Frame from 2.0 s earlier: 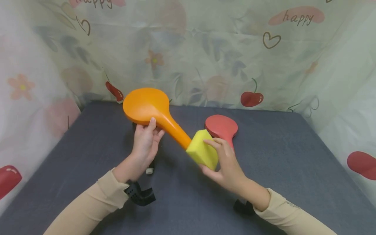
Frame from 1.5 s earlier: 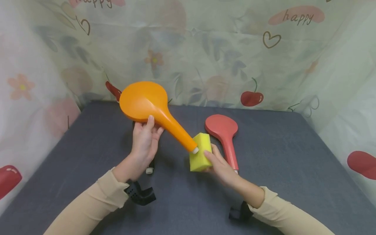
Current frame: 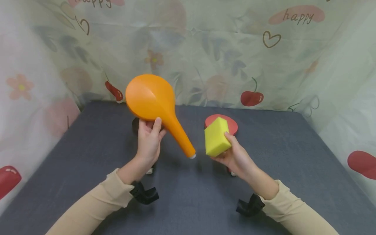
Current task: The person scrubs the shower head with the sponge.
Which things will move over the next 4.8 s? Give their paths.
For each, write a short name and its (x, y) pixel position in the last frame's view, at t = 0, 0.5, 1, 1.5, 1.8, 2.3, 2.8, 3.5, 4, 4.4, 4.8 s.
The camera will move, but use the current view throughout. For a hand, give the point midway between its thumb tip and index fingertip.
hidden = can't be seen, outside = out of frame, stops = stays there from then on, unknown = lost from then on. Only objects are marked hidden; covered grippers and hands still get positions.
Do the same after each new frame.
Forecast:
orange shower head: (156, 106) (174, 119) (182, 125) (186, 126) stops
yellow sponge: (217, 137) (229, 128) (234, 127) (236, 126) (236, 126) (236, 127) (238, 126) (242, 125) (248, 124) (252, 125) (253, 126)
left hand: (158, 112) (171, 125) (178, 128) (182, 129) (184, 131) (183, 132) (182, 132) (182, 127) (211, 136) (222, 144) (223, 143)
right hand: (219, 133) (230, 125) (235, 122) (238, 122) (237, 122) (238, 122) (240, 122) (244, 121) (250, 119) (254, 120) (255, 121)

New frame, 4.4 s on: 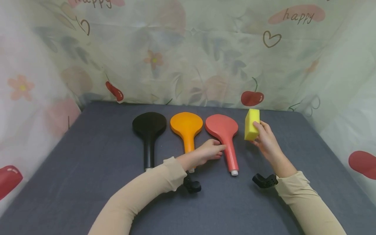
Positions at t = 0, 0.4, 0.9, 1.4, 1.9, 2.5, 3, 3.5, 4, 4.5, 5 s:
pink shower head: (224, 131) (224, 131) (222, 134) (224, 132) (218, 129) (206, 129) (201, 131) (200, 131) (194, 132) (193, 134) (196, 131)
yellow sponge: (252, 125) (253, 125) (253, 126) (253, 124) (249, 119) (234, 119) (206, 131) (200, 136) (213, 122) (206, 127) (217, 119)
left hand: (222, 144) (223, 143) (222, 147) (222, 148) (213, 146) (201, 148) (198, 151) (197, 152) stops
right hand: (254, 120) (255, 121) (255, 121) (256, 119) (250, 115) (234, 117) (206, 139) (199, 145) (211, 130) (206, 133) (215, 126)

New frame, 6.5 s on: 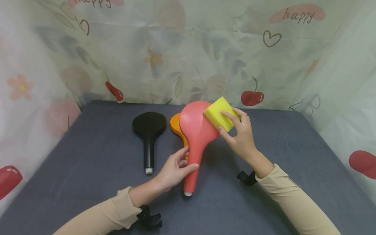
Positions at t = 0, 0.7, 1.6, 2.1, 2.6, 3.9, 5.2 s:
yellow sponge: (222, 115) (217, 116) (221, 110) (214, 114) (224, 108) (213, 107) (204, 111)
right hand: (219, 121) (216, 122) (220, 117) (215, 122) (224, 114) (212, 113) (203, 121)

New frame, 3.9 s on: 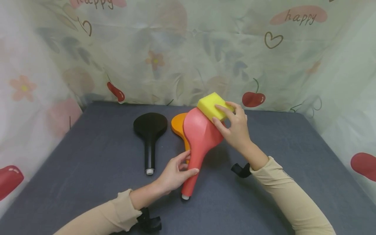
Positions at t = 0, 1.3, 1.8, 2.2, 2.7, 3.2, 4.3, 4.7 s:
pink shower head: (201, 136) (201, 138) (199, 141) (199, 140) (199, 146) (199, 147) (196, 138) (193, 141)
yellow sponge: (214, 108) (205, 112) (198, 122) (202, 120) (199, 128) (200, 129) (203, 136) (206, 133)
right hand: (213, 114) (205, 122) (199, 131) (202, 131) (201, 138) (201, 139) (204, 145) (209, 142)

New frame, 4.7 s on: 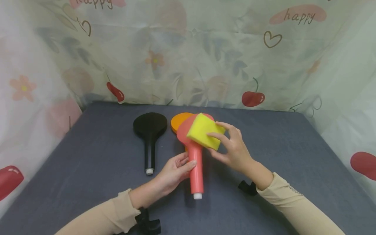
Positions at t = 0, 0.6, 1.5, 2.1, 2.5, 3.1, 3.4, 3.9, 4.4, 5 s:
pink shower head: (192, 140) (193, 138) (191, 139) (198, 135) (195, 133) (197, 133) (196, 132) (200, 134) (203, 136) (202, 136)
yellow sponge: (206, 132) (208, 128) (207, 131) (221, 115) (217, 120) (222, 116) (222, 118) (226, 113) (225, 110) (229, 114)
right hand: (209, 141) (211, 138) (211, 140) (223, 121) (220, 128) (224, 121) (224, 122) (231, 115) (231, 111) (235, 111)

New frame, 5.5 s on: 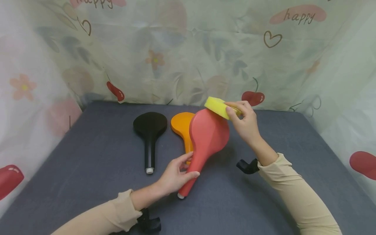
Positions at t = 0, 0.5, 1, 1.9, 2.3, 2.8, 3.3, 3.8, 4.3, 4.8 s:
pink shower head: (206, 139) (209, 140) (210, 141) (209, 143) (205, 152) (203, 155) (209, 127) (200, 133) (196, 128) (194, 135)
yellow sponge: (220, 108) (217, 105) (212, 106) (204, 111) (194, 126) (193, 128) (190, 141) (203, 134) (217, 127) (207, 128)
left hand: (197, 160) (198, 161) (199, 162) (198, 162) (199, 162) (199, 161) (199, 164) (194, 154) (194, 149) (200, 160)
right hand: (225, 107) (221, 103) (212, 105) (203, 116) (194, 133) (193, 138) (192, 152) (205, 144) (221, 135) (212, 137)

